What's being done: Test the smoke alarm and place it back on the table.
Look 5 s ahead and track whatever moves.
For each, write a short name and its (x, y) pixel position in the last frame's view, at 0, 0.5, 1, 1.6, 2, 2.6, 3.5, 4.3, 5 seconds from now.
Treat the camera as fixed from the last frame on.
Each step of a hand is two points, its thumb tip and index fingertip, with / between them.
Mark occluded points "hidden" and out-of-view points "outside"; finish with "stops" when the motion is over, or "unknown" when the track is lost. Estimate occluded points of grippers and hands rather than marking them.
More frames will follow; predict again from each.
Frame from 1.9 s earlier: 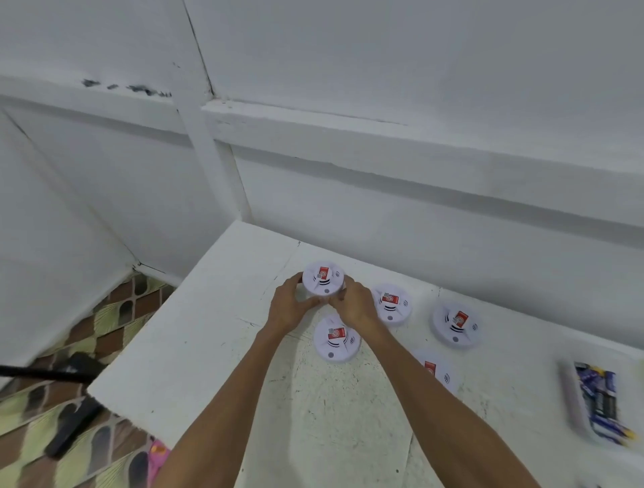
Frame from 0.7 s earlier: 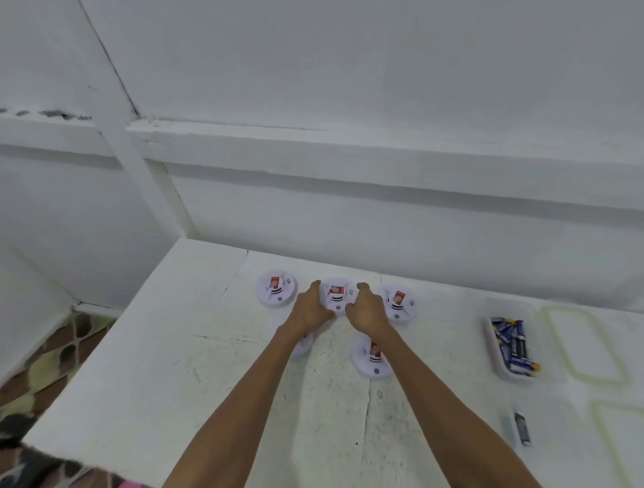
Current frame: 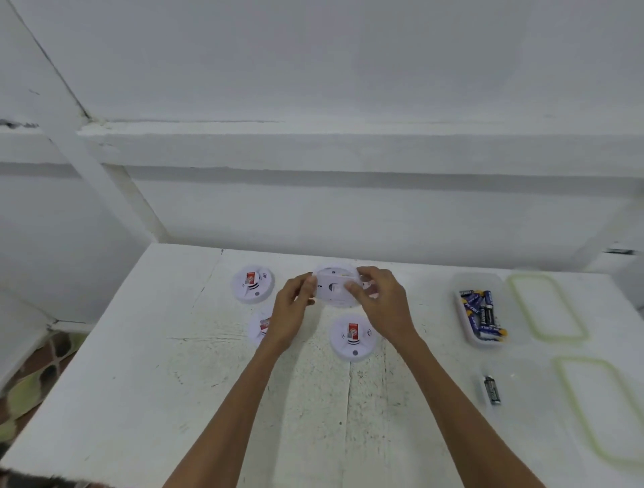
white round smoke alarm: (335, 286) (370, 339) (388, 375) (392, 379) (389, 380) (389, 379) (383, 376) (386, 380) (396, 364)
white plastic battery cover: (335, 285) (373, 336) (391, 372) (394, 378) (390, 378) (392, 377) (429, 363) (433, 355) (438, 354)
blue and yellow AA battery: hidden hidden hidden hidden hidden hidden (390, 360) (403, 377) (414, 363)
blue and yellow AA battery: hidden hidden hidden hidden hidden hidden (387, 367) (393, 378) (404, 362)
left hand: (314, 279)/(318, 275) (346, 326)/(366, 323) (372, 347)/(388, 353) (369, 353)/(394, 358) (363, 353)/(391, 360) (365, 362)/(388, 363) (381, 379)/(371, 353) (381, 383)/(380, 364) (390, 360)/(383, 341)
right hand: (352, 283)/(357, 272) (390, 341)/(402, 338) (377, 394)/(408, 365) (385, 396)/(407, 368) (380, 397)/(403, 368) (389, 395)/(411, 377) (439, 374)/(448, 369) (423, 374)/(435, 351) (431, 375)/(426, 362)

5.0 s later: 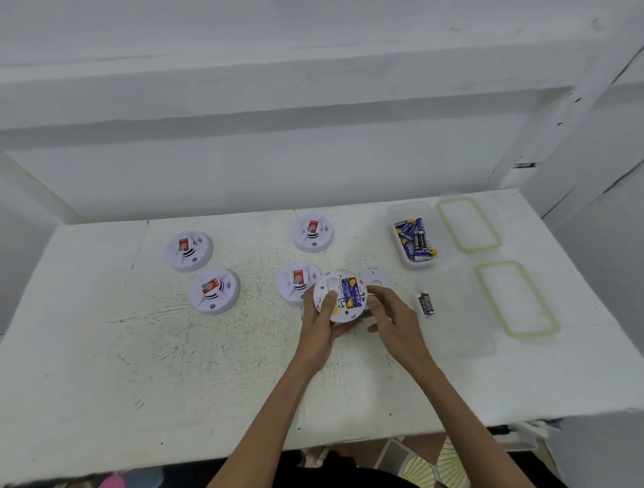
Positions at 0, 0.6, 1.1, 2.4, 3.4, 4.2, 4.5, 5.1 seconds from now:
white round smoke alarm: (340, 297) (349, 301) (349, 302) (360, 304) stops
blue and yellow AA battery: (355, 293) (364, 298) (364, 301) (437, 292) (435, 304) stops
blue and yellow AA battery: (347, 294) (356, 300) (357, 301) (368, 302) (366, 300) (363, 297) (389, 300) (441, 301)
left hand: (334, 294)/(327, 279) (346, 303)/(335, 281) (347, 304)/(337, 280) (358, 306)/(346, 285) stops
right hand: (370, 299)/(366, 289) (366, 307)/(370, 286) (370, 289)/(368, 285) (435, 295)/(435, 286) (372, 313)/(372, 307) (376, 322)/(360, 304) (382, 300)/(378, 288) (447, 304)/(445, 303)

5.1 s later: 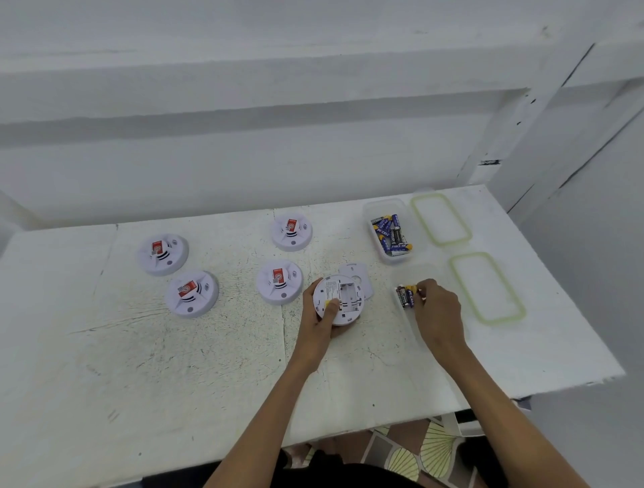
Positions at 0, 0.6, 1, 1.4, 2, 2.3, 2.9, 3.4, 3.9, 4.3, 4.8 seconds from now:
blue and yellow AA battery: hidden hidden hidden (399, 235) (374, 244) (353, 296) (351, 297) stops
blue and yellow AA battery: hidden hidden hidden hidden hidden hidden hidden hidden (390, 228) (383, 225) (352, 298)
right hand: (423, 296)/(421, 294) (425, 262)/(420, 263) (418, 243)/(408, 235) (410, 245)/(409, 238) (386, 239)/(388, 236) (353, 284)/(355, 281) (347, 302)/(352, 291) (393, 240)/(394, 239) (386, 246)/(395, 235) (387, 237)/(392, 243) (342, 299)/(344, 291)

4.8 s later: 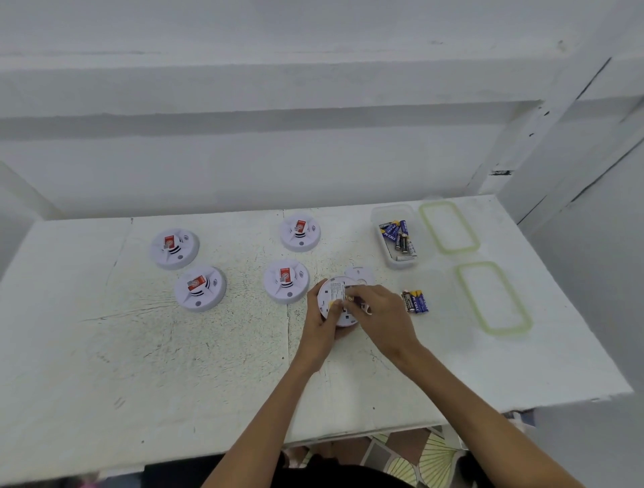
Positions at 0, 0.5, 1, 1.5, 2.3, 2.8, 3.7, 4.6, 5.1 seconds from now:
white round smoke alarm: (341, 301) (337, 300) (334, 301) (325, 297) (325, 301) (328, 300) (330, 299) stops
white plastic battery cover: (360, 277) (360, 277) (360, 277) (359, 281) (335, 278) (329, 299) (331, 298) stops
blue and yellow AA battery: (353, 296) (351, 294) (348, 297) (339, 294) (337, 304) hidden hidden hidden hidden
blue and yellow AA battery: (357, 301) (344, 295) (340, 298) (332, 295) (331, 303) hidden hidden hidden hidden
left hand: (340, 301)/(330, 282) (333, 301)/(324, 281) (330, 301)/(319, 280) (328, 302)/(304, 286) (314, 291)/(309, 281) (320, 297)/(316, 281) (322, 298)/(314, 283) (316, 294)/(311, 281) (321, 298)/(318, 283)
right hand: (347, 301)/(349, 293) (340, 306)/(351, 285) (360, 284)/(355, 284) (352, 299)/(364, 285) (337, 296)/(352, 268) (333, 318)/(339, 283) (330, 323)/(345, 280) (331, 326)/(348, 284) (335, 323)/(351, 283)

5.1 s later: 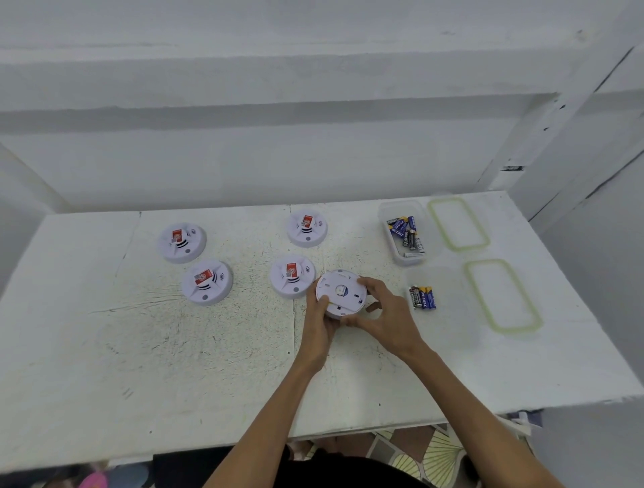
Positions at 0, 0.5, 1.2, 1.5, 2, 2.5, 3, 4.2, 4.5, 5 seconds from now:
white round smoke alarm: (341, 294) (353, 288) (358, 301) (344, 298) (349, 289) stops
left hand: (327, 293)/(325, 278) (332, 300)/(336, 283) (337, 295)/(339, 294) (352, 298)/(329, 284) (351, 311)/(331, 276) (351, 311)/(332, 276) (339, 300)/(334, 278) (348, 311)/(330, 278) (348, 310)/(332, 277) (328, 296)/(327, 280)
right hand: (341, 319)/(358, 279) (371, 282)/(367, 282) (371, 278)/(365, 288) (360, 283)/(357, 293) (364, 288)/(356, 283) stops

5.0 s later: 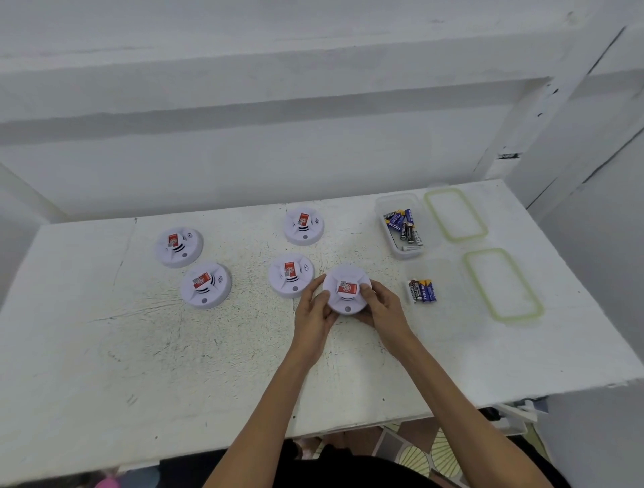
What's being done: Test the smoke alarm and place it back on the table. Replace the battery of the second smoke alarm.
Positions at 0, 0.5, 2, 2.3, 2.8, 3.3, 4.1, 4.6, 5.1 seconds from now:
white round smoke alarm: (347, 289) (347, 290) (346, 290) (346, 291) (346, 292) (347, 291) (250, 229) (240, 233) (236, 233)
left hand: (328, 294)/(326, 278) (326, 294)/(325, 278) (330, 291)/(325, 278) (331, 289)/(323, 280) (331, 289)/(324, 279) (332, 289)/(325, 279) (267, 241)/(241, 227) (256, 246)/(224, 242) (287, 243)/(273, 212)
right hand: (363, 285)/(353, 279) (362, 285)/(354, 278) (362, 286)/(353, 278) (361, 287)/(353, 279) (362, 287)/(353, 279) (362, 287)/(354, 280) (269, 227)/(271, 234) (265, 230)/(264, 232) (316, 225)/(316, 216)

